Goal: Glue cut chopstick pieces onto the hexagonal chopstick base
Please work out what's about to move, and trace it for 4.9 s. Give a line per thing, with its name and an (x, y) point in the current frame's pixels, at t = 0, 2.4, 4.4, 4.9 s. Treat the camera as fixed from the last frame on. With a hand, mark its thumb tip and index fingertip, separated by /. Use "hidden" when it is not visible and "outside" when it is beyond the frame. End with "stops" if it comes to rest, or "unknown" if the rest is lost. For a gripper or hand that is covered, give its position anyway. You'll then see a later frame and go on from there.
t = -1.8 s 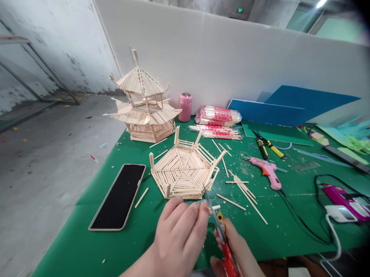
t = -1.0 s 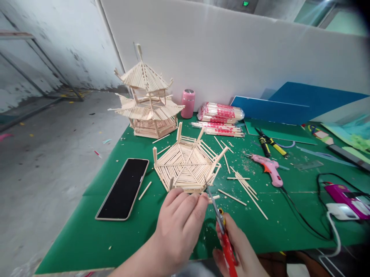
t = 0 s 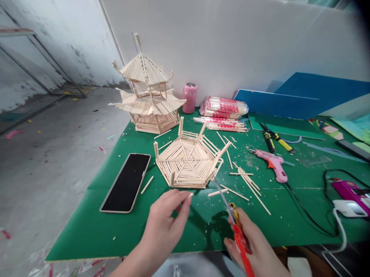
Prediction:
red and yellow handled scissors: (233, 219) (222, 234) hidden hidden
longer chopstick piece: (191, 195) (210, 223) (207, 211) (212, 207)
left hand: (179, 201)/(182, 203) (193, 225)/(202, 237) (189, 222)/(191, 232) (197, 213)/(197, 232)
right hand: (213, 235)/(215, 216) (208, 245)/(206, 223) unknown

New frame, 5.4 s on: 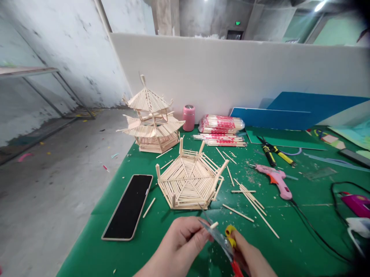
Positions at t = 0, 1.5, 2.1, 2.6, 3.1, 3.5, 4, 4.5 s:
left hand: (202, 230)/(206, 245) (193, 228)/(198, 239) (194, 231)/(201, 244) (194, 231)/(201, 247) (195, 231)/(201, 244) (195, 230)/(200, 242) (197, 230)/(203, 245) (195, 230)/(200, 243)
right hand: (215, 255)/(207, 241) (210, 258)/(206, 238) outside/(204, 244) outside/(205, 238) outside/(205, 240) (215, 276)/(205, 239) outside/(207, 240) outside/(206, 243)

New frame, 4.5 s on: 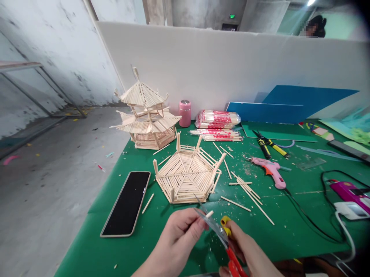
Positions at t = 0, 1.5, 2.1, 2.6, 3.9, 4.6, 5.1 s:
red and yellow handled scissors: (225, 241) (225, 242) (225, 241) hidden (272, 191) (259, 187) (259, 187)
longer chopstick piece: (208, 215) (208, 218) (207, 217) (209, 212) (200, 214) (207, 247) (208, 245)
left hand: (194, 220)/(199, 232) (195, 221)/(197, 238) (195, 220)/(198, 231) (196, 217)/(201, 226) (190, 217)/(192, 228) (200, 256)/outside unknown
right hand: (214, 275)/(205, 233) (213, 272)/(205, 242) (215, 269)/(205, 234) unknown

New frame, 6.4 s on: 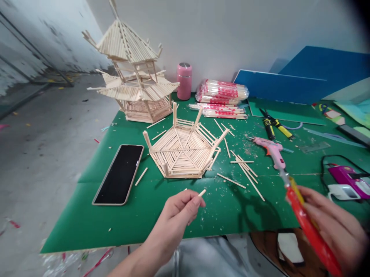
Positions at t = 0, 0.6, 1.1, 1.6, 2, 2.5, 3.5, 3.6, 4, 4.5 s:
red and yellow handled scissors: (288, 185) (227, 212) (222, 212) (220, 214) (221, 222) (223, 226) stops
longer chopstick piece: (201, 194) (199, 188) (201, 191) (201, 191) (204, 197) (208, 201) (208, 204) stops
left hand: (189, 197)/(192, 210) (185, 195)/(188, 207) (184, 197)/(191, 206) (183, 197)/(187, 213) (182, 204)/(187, 218) (185, 207)/(188, 226) (187, 210)/(191, 227) (188, 209)/(195, 224) (188, 212)/(190, 233) (195, 213)/(198, 225)
right hand: (290, 205)/(280, 190) (219, 239)/(215, 206) (214, 238)/(213, 208) (214, 239)/(211, 210) (214, 255)/(204, 216) (208, 239)/(200, 222) (213, 254)/(205, 210) (214, 254)/(208, 208) (214, 254)/(204, 207) (214, 251)/(204, 211)

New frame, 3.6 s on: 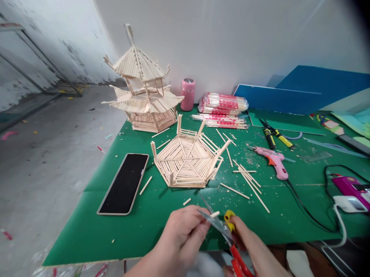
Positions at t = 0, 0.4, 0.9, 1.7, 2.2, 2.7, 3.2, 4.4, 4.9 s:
red and yellow handled scissors: (229, 237) (229, 236) (229, 237) (229, 237) (228, 240) (245, 230) (275, 180) (272, 186) (272, 186)
longer chopstick piece: (214, 215) (215, 214) (214, 216) (214, 215) (212, 219) (203, 222) (189, 238) (169, 202) (171, 202)
short chopstick piece: (187, 202) (187, 202) (187, 202) (187, 202) (187, 202) (187, 202) (187, 202) (181, 206) (185, 210)
left hand: (195, 219)/(202, 234) (195, 222)/(197, 244) (202, 223)/(205, 236) (196, 223)/(199, 238) (199, 227)/(195, 246) (193, 221)/(183, 241) (179, 241)/(181, 254) (156, 208)/(159, 205) (156, 208)/(159, 205)
right hand: (221, 270)/(213, 220) (221, 269)/(209, 218) (221, 267)/(209, 223) (219, 269)/(209, 220) (219, 276)/(204, 223) (226, 248)/(221, 232) (262, 196)/(270, 186) (180, 203)/(173, 204) (184, 206)/(180, 207)

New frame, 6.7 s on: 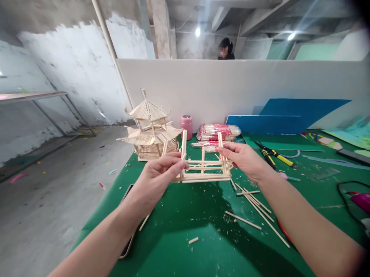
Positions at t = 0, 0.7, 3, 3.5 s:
hexagonal chopstick base: (197, 168) (195, 167) (188, 161) (187, 163)
left hand: (173, 163)/(177, 169) (169, 156)/(172, 165) (187, 171)/(189, 168) (187, 172)/(188, 171)

